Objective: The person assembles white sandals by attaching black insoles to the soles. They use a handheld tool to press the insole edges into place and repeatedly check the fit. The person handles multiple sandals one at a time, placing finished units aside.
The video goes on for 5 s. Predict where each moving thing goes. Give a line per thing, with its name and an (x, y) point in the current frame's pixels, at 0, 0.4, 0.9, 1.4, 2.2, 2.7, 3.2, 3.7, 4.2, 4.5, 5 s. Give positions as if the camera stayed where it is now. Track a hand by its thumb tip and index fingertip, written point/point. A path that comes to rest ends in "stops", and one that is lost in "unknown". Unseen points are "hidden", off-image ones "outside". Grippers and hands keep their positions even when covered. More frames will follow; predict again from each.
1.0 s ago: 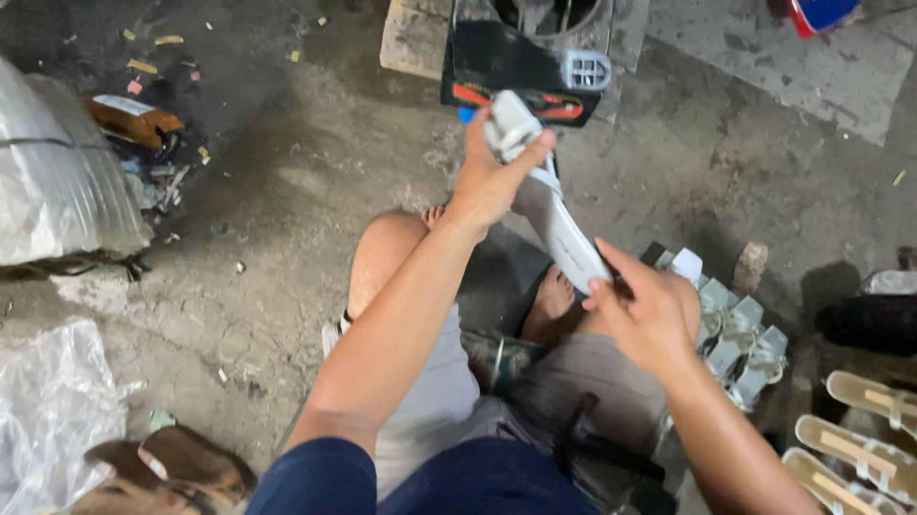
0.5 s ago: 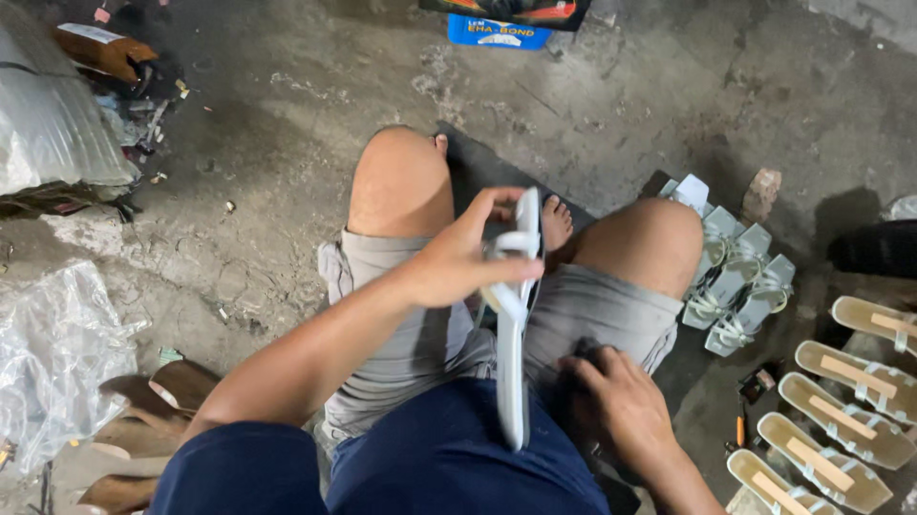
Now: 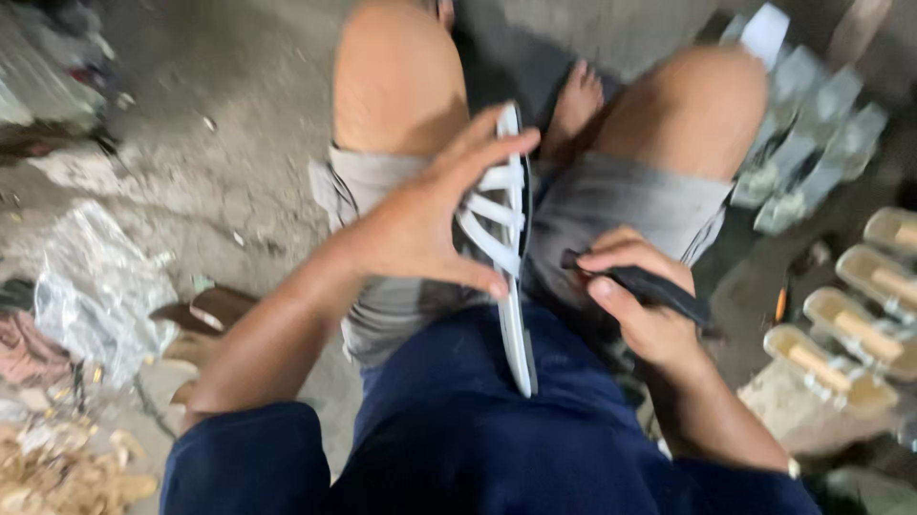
white strappy sandal: (510, 246) (515, 239) (516, 231) (520, 233) (517, 239) (518, 247) (518, 253) (555, 203) (564, 211) (567, 216) (583, 238)
black-handled hand tool: (640, 285) (611, 289) (615, 272) (628, 260) (635, 225) (632, 223) (647, 192) (696, 206) (702, 236) (709, 253) (803, 259)
left hand: (500, 297)/(528, 136) (501, 292)/(528, 153) (511, 288)/(532, 154) (517, 267)/(531, 166) (518, 248)/(529, 151) (520, 245)/(523, 119) (523, 227)/(530, 127) (549, 216)/(560, 115) (564, 240)/(582, 169) (568, 238)/(582, 189) (595, 255)/(601, 198)
right hand: (595, 284)/(591, 268) (559, 308)/(554, 290) (553, 302)/(547, 287) (555, 286)/(551, 270) (557, 263)/(551, 244) (558, 253)/(554, 236) (569, 236)/(561, 216) (606, 227)/(607, 209) (607, 247)/(611, 231) (614, 255)/(621, 240) (669, 279)/(661, 255)

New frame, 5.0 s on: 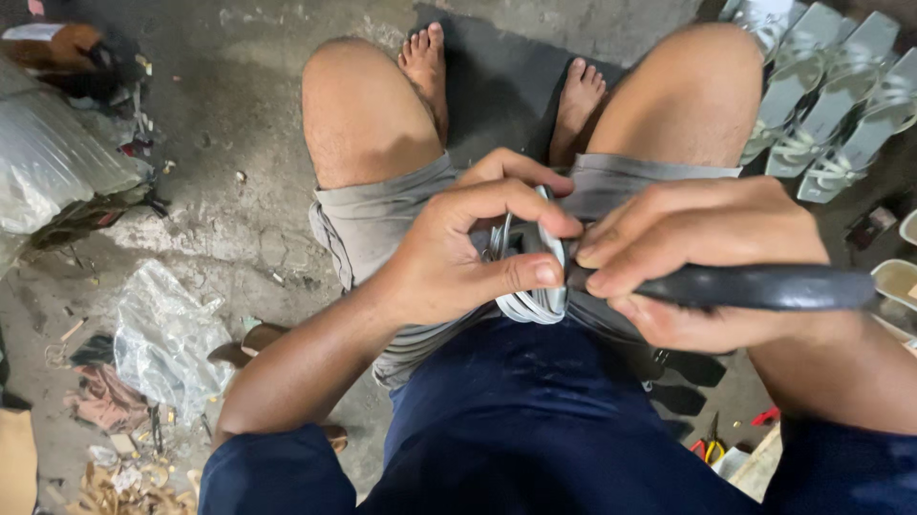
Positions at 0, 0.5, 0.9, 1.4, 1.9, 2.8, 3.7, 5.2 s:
white strappy sandal: (542, 265) (524, 267) (517, 288) (526, 274) (522, 226) (517, 245) (519, 255) (532, 267)
black-handled hand tool: (724, 286) (650, 309) (624, 322) (631, 311) (621, 338) (622, 338) (625, 324) (642, 305)
left hand: (554, 281)/(556, 222) (535, 324)/(555, 221) (531, 335)/(555, 264) (537, 342)/(568, 286) (531, 289)/(458, 182) (531, 360)/(508, 206) (525, 344)/(522, 249) (531, 324)/(529, 209)
right hand: (623, 303)/(610, 279) (583, 322)/(581, 311) (566, 335)/(566, 324) (577, 337)/(572, 322) (551, 308)/(573, 280) (566, 349)/(565, 338) (565, 345)/(563, 331) (578, 331)/(571, 314)

